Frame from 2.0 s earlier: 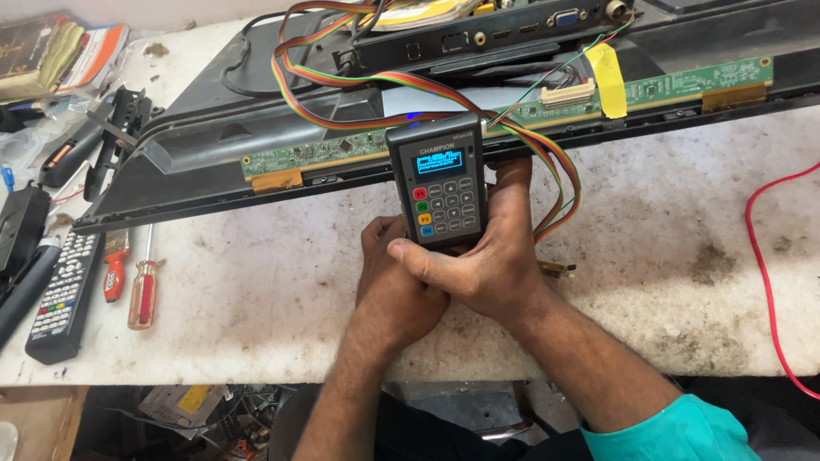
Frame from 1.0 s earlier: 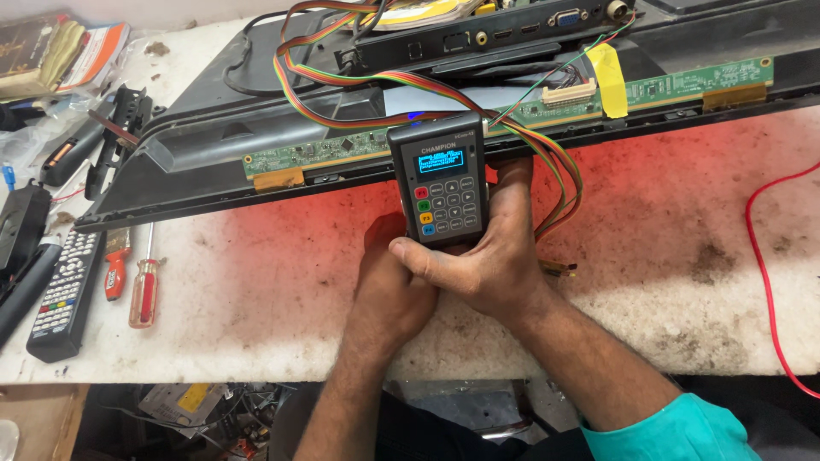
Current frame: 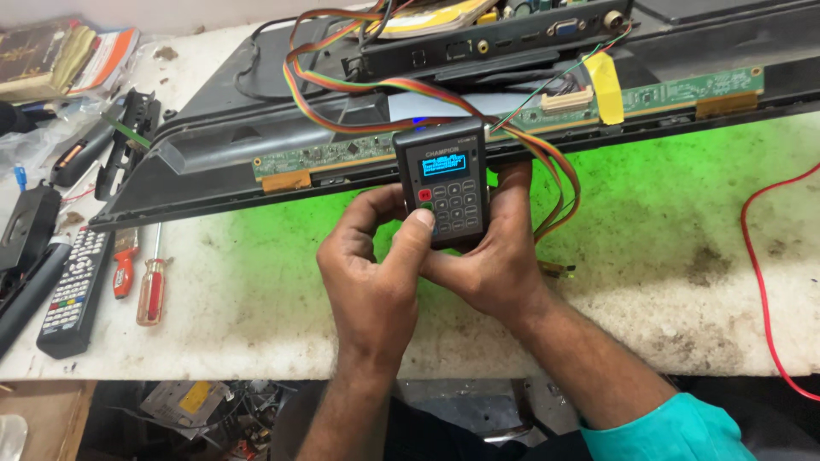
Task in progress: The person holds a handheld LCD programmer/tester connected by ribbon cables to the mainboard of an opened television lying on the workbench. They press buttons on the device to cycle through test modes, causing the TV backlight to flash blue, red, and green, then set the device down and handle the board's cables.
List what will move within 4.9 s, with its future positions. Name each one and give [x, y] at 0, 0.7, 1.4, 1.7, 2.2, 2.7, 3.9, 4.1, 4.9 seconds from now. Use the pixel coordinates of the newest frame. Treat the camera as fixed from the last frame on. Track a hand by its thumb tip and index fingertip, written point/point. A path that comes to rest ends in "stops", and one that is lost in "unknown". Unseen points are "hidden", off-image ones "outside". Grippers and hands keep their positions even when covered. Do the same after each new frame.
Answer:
left hand: [419, 217]/[415, 195] [432, 210]/[422, 195] [465, 200]/[446, 195] [466, 202]/[448, 197] [451, 206]/[442, 196] [451, 204]/[442, 192] [455, 259]/[472, 232] [458, 278]/[480, 244] [453, 284]/[475, 246]

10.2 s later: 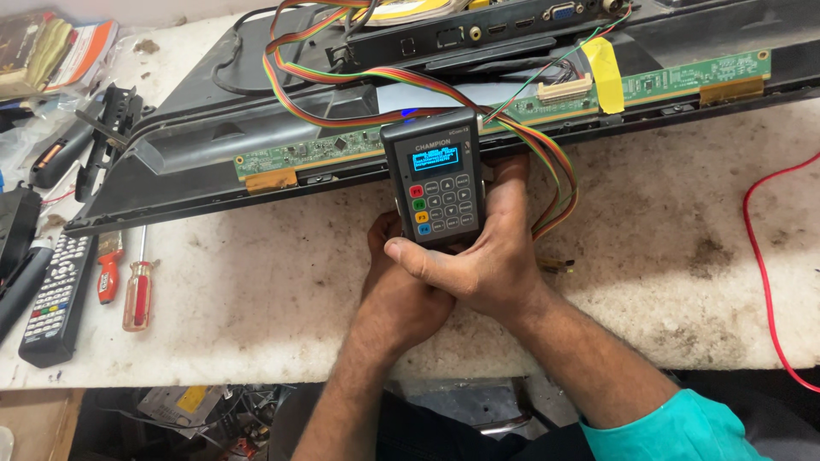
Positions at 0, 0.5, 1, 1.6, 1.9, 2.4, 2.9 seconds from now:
handheld LCD tester with keypad: [436, 178] [435, 178] [435, 177] [435, 176] [432, 178] [436, 193] [460, 241]
opened black flat-screen television: [469, 78] [468, 78] [469, 78] [466, 80] [472, 72] [475, 80] [481, 111]
rainbow ribbon cable: [445, 88] [445, 88] [445, 88] [445, 88] [445, 88] [446, 121] [469, 171]
left hand: [459, 270]/[478, 242] [457, 269]/[479, 238] [393, 226]/[416, 204] [420, 190]/[432, 187] [402, 168]/[427, 190] [407, 176]/[437, 194] [447, 242]/[458, 244]
right hand: [396, 248]/[452, 146] [395, 249]/[451, 145] [398, 247]/[457, 147] [397, 243]/[458, 145] [454, 283]/[500, 201] [541, 220]/[545, 193] [604, 214]/[598, 188]

